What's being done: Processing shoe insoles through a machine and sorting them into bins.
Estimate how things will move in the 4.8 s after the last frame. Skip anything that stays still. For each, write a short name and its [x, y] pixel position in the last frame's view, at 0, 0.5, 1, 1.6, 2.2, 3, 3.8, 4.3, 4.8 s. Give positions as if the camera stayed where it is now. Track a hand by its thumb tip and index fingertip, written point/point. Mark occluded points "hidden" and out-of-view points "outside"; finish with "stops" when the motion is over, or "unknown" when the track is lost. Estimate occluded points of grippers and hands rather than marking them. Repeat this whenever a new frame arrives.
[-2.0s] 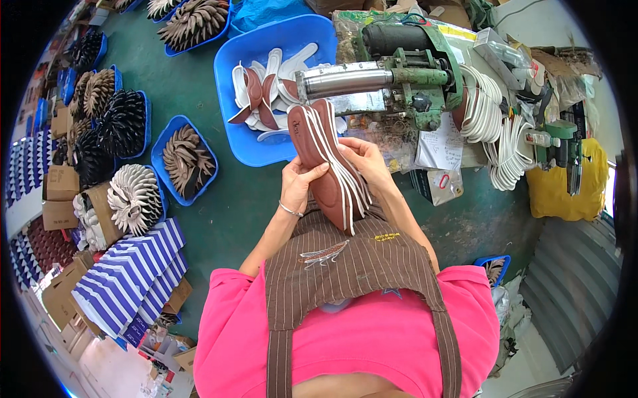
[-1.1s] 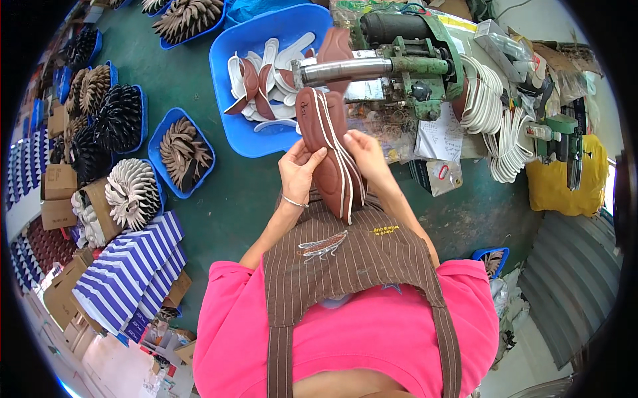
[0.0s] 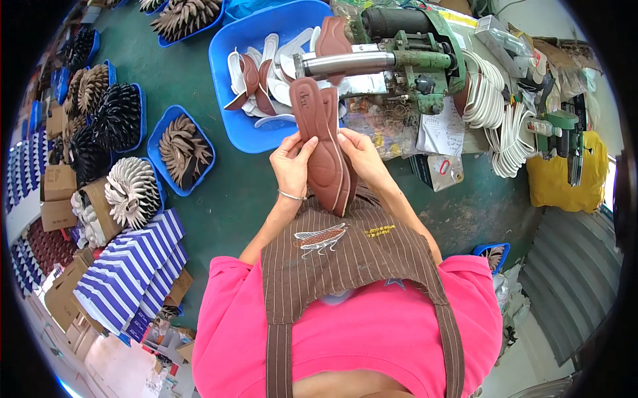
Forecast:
blue plastic bin of insoles: [267, 78] [267, 78] [267, 78] [267, 78] [267, 78] [267, 78] [284, 85] [281, 90] [232, 136]
small stack of brown insoles: [323, 147] [318, 143] [316, 127] [334, 151] [358, 130] hidden hidden hidden hidden
left hand: [314, 139]/[308, 128] [310, 135]/[303, 124] [310, 131]/[305, 120] [319, 133]/[315, 126] [320, 137]/[326, 131] [273, 184]/[270, 179] [239, 124]/[228, 119] [232, 121]/[230, 116] [213, 218]/[207, 208]
right hand: [338, 134]/[327, 135] [348, 107]/[343, 117] [362, 96]/[356, 101] [349, 142]/[333, 141] [381, 151]/[367, 141] [505, 116]/[512, 116] [341, 146]/[348, 148] [340, 143]/[340, 145] [311, 166]/[310, 160]

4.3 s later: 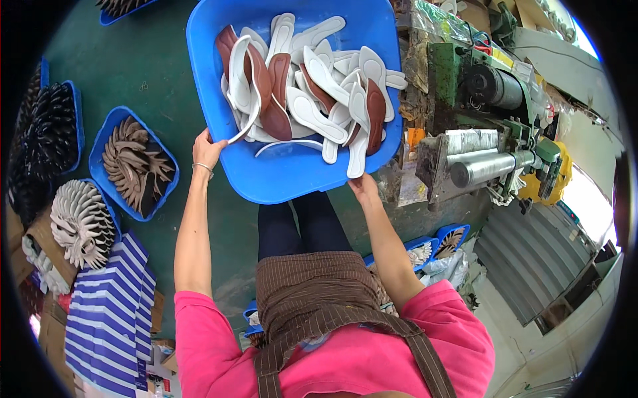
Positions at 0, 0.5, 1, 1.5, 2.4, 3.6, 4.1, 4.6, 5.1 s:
blue plastic bin of insoles: [295, 99] [244, 195] [230, 263] [249, 235] stops
thick stack of brown insoles: hidden hidden hidden hidden hidden [544, 215] [540, 225] [535, 221] [531, 233]
banded bundle of brown and white insoles: [509, 143] [509, 143] [509, 143] [509, 143] [509, 143] [527, 195] [519, 200] [508, 191] [504, 165]
left hand: [222, 143]/[217, 134] [223, 283]/[208, 269] [280, 291]/[274, 285] [271, 246]/[275, 240] [297, 231]/[290, 222] [532, 239]/[539, 213] [519, 248]/[525, 234] [515, 250]/[521, 234] [521, 260]/[528, 234]
right hand: [358, 168]/[356, 169] [344, 211]/[337, 198] [310, 246]/[301, 232] [396, 240]/[395, 235] [500, 185]/[506, 179] [538, 233]/[558, 201] [542, 236]/[558, 205] [533, 234]/[552, 196] [543, 184]/[541, 172]

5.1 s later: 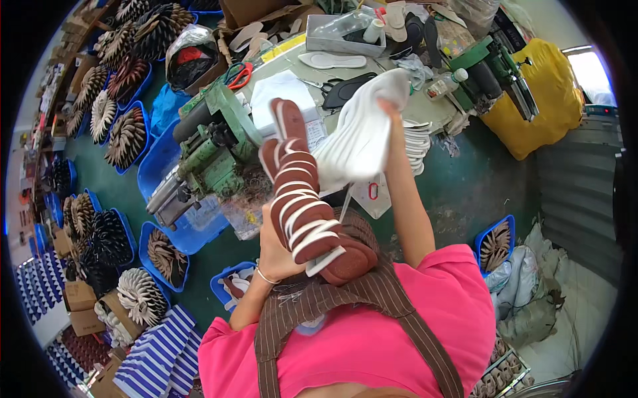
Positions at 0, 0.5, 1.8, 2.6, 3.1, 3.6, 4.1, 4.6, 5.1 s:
thick stack of brown insoles: [304, 199] [326, 183] [144, 268] [152, 261] [153, 267] [155, 262] [156, 256] [158, 258] [163, 265]
banded bundle of brown and white insoles: [361, 131] [449, 134] [315, 139] stops
left hand: [322, 250]/[295, 205] [329, 189]/[297, 158] [176, 300]/[137, 278] [171, 272]/[138, 270] [153, 282]/[138, 272] unknown
right hand: [387, 102]/[375, 92] [475, 113]/[454, 95] [176, 287]/[156, 256] [180, 258]/[178, 241] [204, 226]/[203, 215] [186, 214]/[185, 208] [161, 249]/[165, 240] [175, 249]/[173, 225] [193, 231]/[193, 219]

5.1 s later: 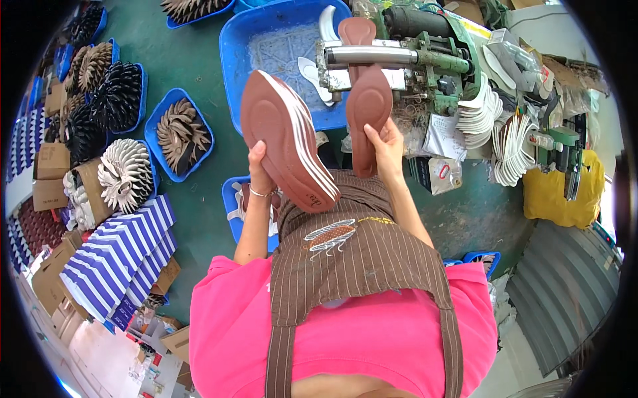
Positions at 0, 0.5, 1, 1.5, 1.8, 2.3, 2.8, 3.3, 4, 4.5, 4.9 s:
thick stack of brown insoles: [287, 139] [301, 122] [294, 132] [290, 148] [298, 138] [306, 130] [292, 133] [298, 140] [290, 127] [291, 142] [291, 127]
left hand: [260, 141]/[267, 117] [320, 144]/[254, 107] [291, 144]/[244, 117] [270, 152]/[264, 122] [309, 141]/[253, 110] [335, 153]/[251, 118] [294, 144]/[244, 125] [275, 149]/[282, 126] [309, 143]/[295, 121] [291, 155]/[297, 121] [314, 145]/[304, 122]
right hand: [368, 118]/[371, 105] [323, 156]/[342, 117] [370, 140]/[391, 111] [358, 122]/[357, 112] [321, 155]/[336, 115] [332, 156]/[351, 124] [371, 140]/[389, 117] [365, 124]/[366, 110] [330, 150]/[346, 120] [374, 103]/[381, 89] [336, 125]/[334, 114]

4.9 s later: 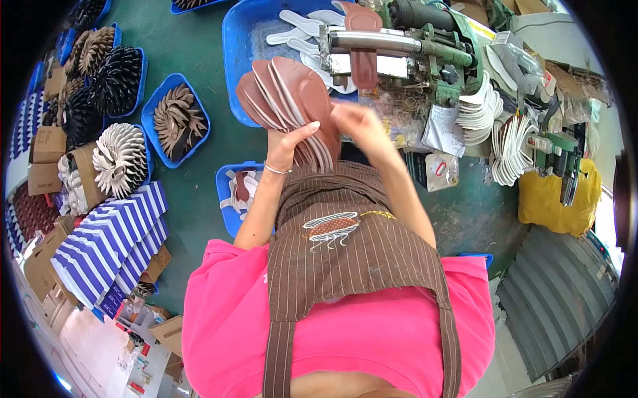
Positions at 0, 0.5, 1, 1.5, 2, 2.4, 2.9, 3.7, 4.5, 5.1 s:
thick stack of brown insoles: [290, 107] [307, 108] [283, 103] [283, 94] [291, 105] [294, 104] [298, 103] [286, 100] [298, 101] [309, 103]
left hand: [314, 127]/[304, 104] [307, 129]/[304, 100] [310, 126]/[301, 106] [321, 114]/[309, 98] [284, 106]/[297, 86] [307, 113]/[300, 92] [319, 107]/[306, 91] [316, 100]/[297, 88] [303, 96]/[292, 86] [295, 91]/[306, 88]
right hand: [337, 108]/[335, 98] [339, 131]/[351, 94] [364, 104]/[368, 90] [327, 120]/[330, 99] [369, 98]/[374, 86] [357, 88]/[351, 86] [345, 98]/[340, 99] [350, 114]/[351, 114] [366, 84]/[366, 81] [344, 96]/[339, 97]

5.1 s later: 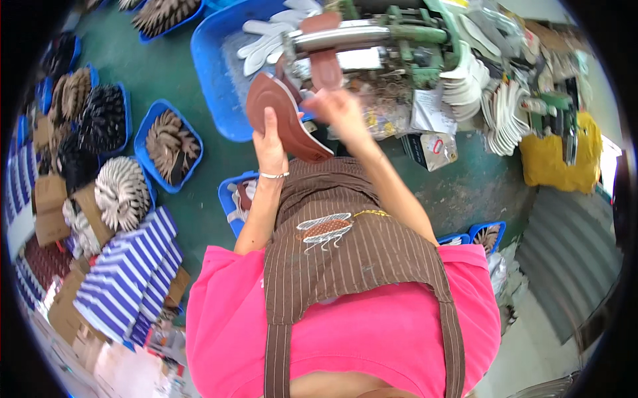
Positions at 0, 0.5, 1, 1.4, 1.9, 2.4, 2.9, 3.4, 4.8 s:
thick stack of brown insoles: [283, 116] [391, 118] [490, 61] hidden hidden hidden hidden hidden hidden
banded bundle of brown and white insoles: [465, 88] [465, 88] [465, 88] [465, 88] [460, 82] [512, 102] [327, 176] [213, 229] [244, 207]
left hand: [266, 110]/[277, 102] [397, 115]/[389, 109] [474, 114]/[465, 119] [471, 136]/[468, 131] [456, 139]/[450, 125] [518, 179]/[474, 98] [377, 231]/[365, 197] [221, 241]/[213, 229] [251, 215]/[244, 213]
right hand: [316, 101]/[312, 103] [406, 157]/[409, 144] [503, 99]/[501, 91] [476, 65]/[471, 45] [477, 103]/[459, 73] [532, 138]/[503, 101] [403, 225]/[385, 138] [309, 83]/[312, 84] [269, 44]/[282, 36]

